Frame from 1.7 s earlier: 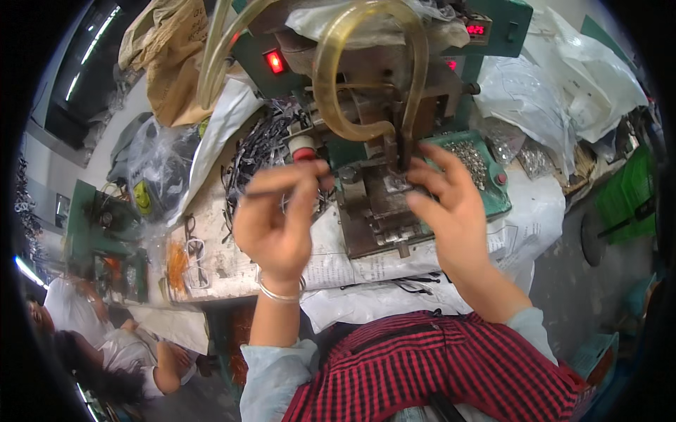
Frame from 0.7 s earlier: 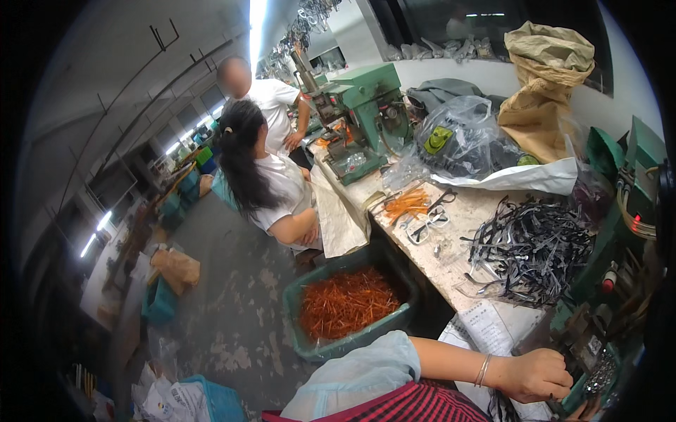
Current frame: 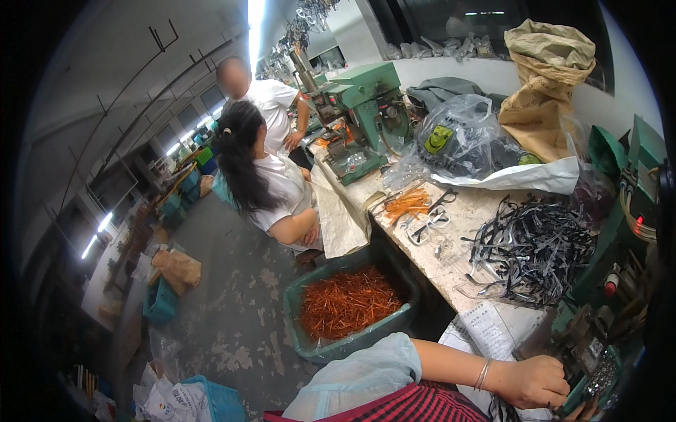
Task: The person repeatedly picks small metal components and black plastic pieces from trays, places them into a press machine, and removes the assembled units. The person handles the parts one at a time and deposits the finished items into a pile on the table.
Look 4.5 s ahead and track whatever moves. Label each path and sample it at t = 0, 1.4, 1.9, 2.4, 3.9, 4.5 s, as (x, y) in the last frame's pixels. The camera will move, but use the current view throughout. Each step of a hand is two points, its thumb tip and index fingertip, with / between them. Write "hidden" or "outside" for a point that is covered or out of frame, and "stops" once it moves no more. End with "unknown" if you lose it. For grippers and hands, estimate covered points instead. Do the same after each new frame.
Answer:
left hand: (548, 408)/(554, 401) (509, 322)/(521, 308) (444, 401)/(447, 387) (456, 398)/(472, 378) (480, 282)/(481, 270) (486, 286)/(488, 274)

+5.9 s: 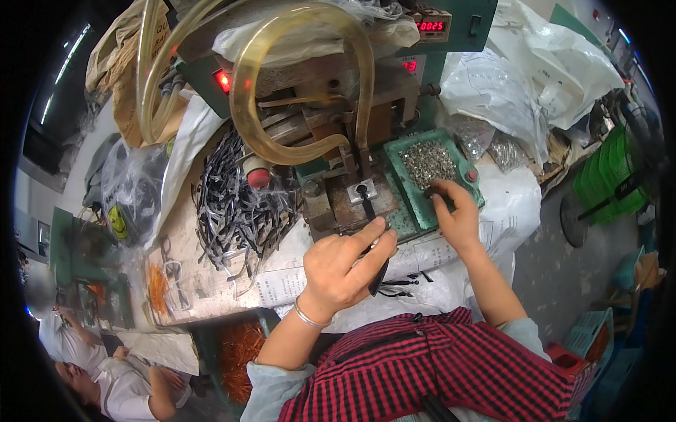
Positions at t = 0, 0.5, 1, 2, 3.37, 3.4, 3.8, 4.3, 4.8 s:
translucent gray eyeglass temple: hidden hidden hidden (235, 220) (382, 249) (382, 248) (385, 239) stops
left hand: (379, 250)/(392, 234) (386, 244)/(394, 234) (293, 278)/(290, 266) (233, 219)/(234, 218) (381, 238)/(387, 230) (383, 240)/(389, 230) (184, 261)/(180, 255) (216, 246)/(215, 247) (249, 220)/(250, 215)
right hand: (437, 196)/(435, 181) (442, 197)/(442, 189) (444, 194)/(445, 189) (377, 170)/(381, 140) (456, 199)/(459, 195) (455, 200)/(459, 196) (462, 180)/(461, 174) (483, 195)/(482, 187) (374, 179)/(380, 160)

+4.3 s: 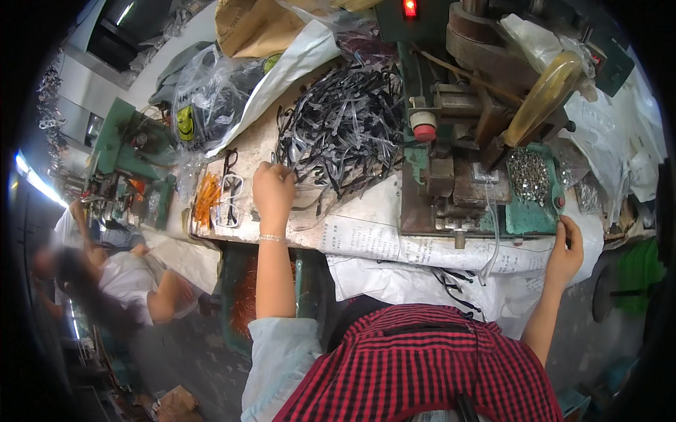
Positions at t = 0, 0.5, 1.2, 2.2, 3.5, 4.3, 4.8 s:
translucent gray eyeglass temple: hidden (346, 172) (500, 235) (497, 228) (497, 228) hidden hidden
black plastic eyeglass temple: hidden hidden hidden hidden (365, 178) (492, 222) (493, 226)
left hand: (289, 174)/(287, 175) (343, 158)/(345, 154) (483, 233)/(491, 228) (265, 170)/(264, 164) (367, 173)/(364, 162) (489, 237)/(496, 229) (427, 243)/(436, 237)
right hand: (560, 224)/(561, 217) (490, 166)/(501, 150) (524, 178)/(533, 143) (538, 197)/(539, 189) (487, 170)/(509, 136) (545, 194)/(545, 187) (528, 205)/(533, 202)

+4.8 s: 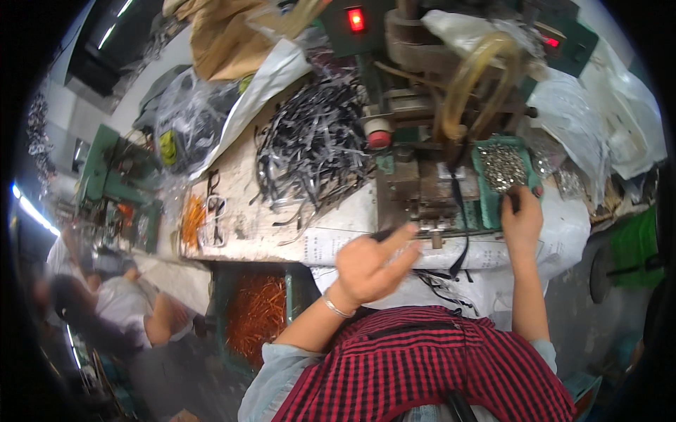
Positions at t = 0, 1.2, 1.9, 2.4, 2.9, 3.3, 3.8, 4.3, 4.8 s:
black plastic eyeglass temple: hidden (301, 175) (452, 214) (460, 223) (463, 220) (463, 220) (463, 220) (463, 220) hidden
black plastic eyeglass temple: hidden hidden hidden hidden hidden hidden (290, 167) (315, 182) (460, 221)
left hand: (403, 247)/(409, 239) (315, 171)/(317, 173) (447, 219)/(455, 211) (459, 220)/(466, 217) (393, 245)/(400, 240) (309, 204)/(311, 191) (290, 171)/(289, 156) (315, 170)/(312, 171) (460, 213)/(460, 211)
right hand: (506, 198)/(510, 195) (458, 165)/(468, 142) (479, 186)/(483, 144) (520, 195)/(519, 183) (510, 191)/(513, 187) (505, 184)/(504, 176) (502, 197)/(502, 184) (451, 166)/(468, 132) (507, 173)/(517, 143)

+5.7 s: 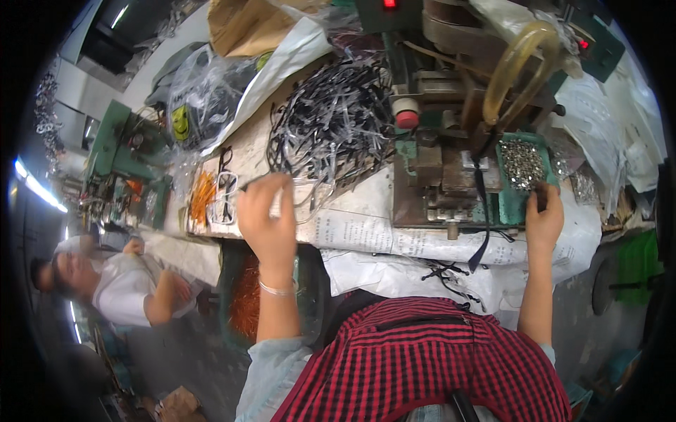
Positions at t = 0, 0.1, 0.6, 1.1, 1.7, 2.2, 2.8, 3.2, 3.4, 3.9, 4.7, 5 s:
translucent gray eyeglass temple: hidden hidden (299, 176) (312, 156) (368, 185) (382, 182) (398, 184) (399, 189) (397, 188) (380, 195) (410, 151) (479, 214)
left hand: (288, 185)/(287, 180) (284, 186)/(279, 181) (305, 173)/(307, 168) (352, 162)/(355, 159) (411, 185)/(411, 188) (424, 183)/(423, 191) (442, 193)/(438, 195) (443, 199)/(437, 198) (440, 200)/(433, 198) (426, 214)/(428, 204) (406, 144)/(407, 138) (472, 212)/(483, 204)
right hand: (532, 193)/(534, 188) (533, 189)/(536, 179) (516, 194)/(520, 191) (533, 186)/(532, 176) (524, 171)/(527, 164) (522, 167)/(525, 160) (524, 166)/(525, 156) (527, 158)/(529, 151) (523, 153)/(527, 146) (503, 158)/(511, 146) (482, 182)/(495, 133) (514, 193)/(511, 175)

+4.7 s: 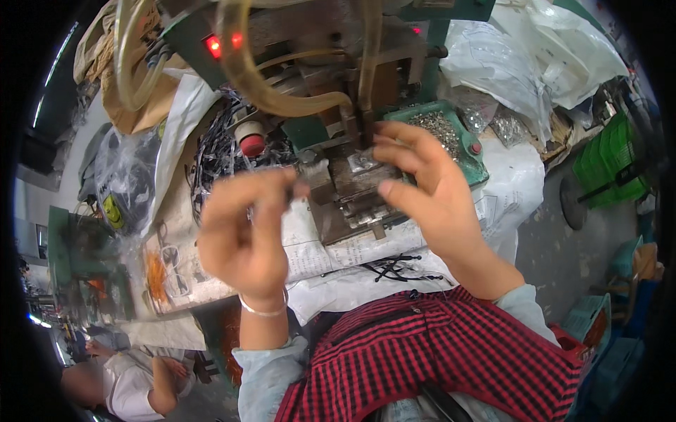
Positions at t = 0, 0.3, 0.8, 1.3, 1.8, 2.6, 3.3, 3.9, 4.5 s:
translucent gray eyeglass temple: (264, 200) (379, 216) (383, 214) (390, 217) (390, 217) (390, 217) hidden hidden hidden
clear plastic eyeglass temple: hidden hidden hidden hidden hidden hidden (370, 201) (368, 201) (420, 197)
left hand: (276, 184)/(277, 177) (382, 211)/(388, 201) (382, 206)/(388, 199) (244, 250)/(239, 243) (250, 244)/(252, 242) (224, 182)/(226, 180) (389, 229)/(391, 213) (396, 218)/(394, 205) (212, 268)/(202, 259)
right hand: (379, 181)/(378, 127) (432, 169)/(422, 153) (443, 170)/(443, 164) (452, 161)/(450, 154) (470, 169)/(469, 163) (341, 165)/(355, 126) (439, 178)/(429, 169) (442, 166)/(443, 160) (451, 166)/(456, 166)

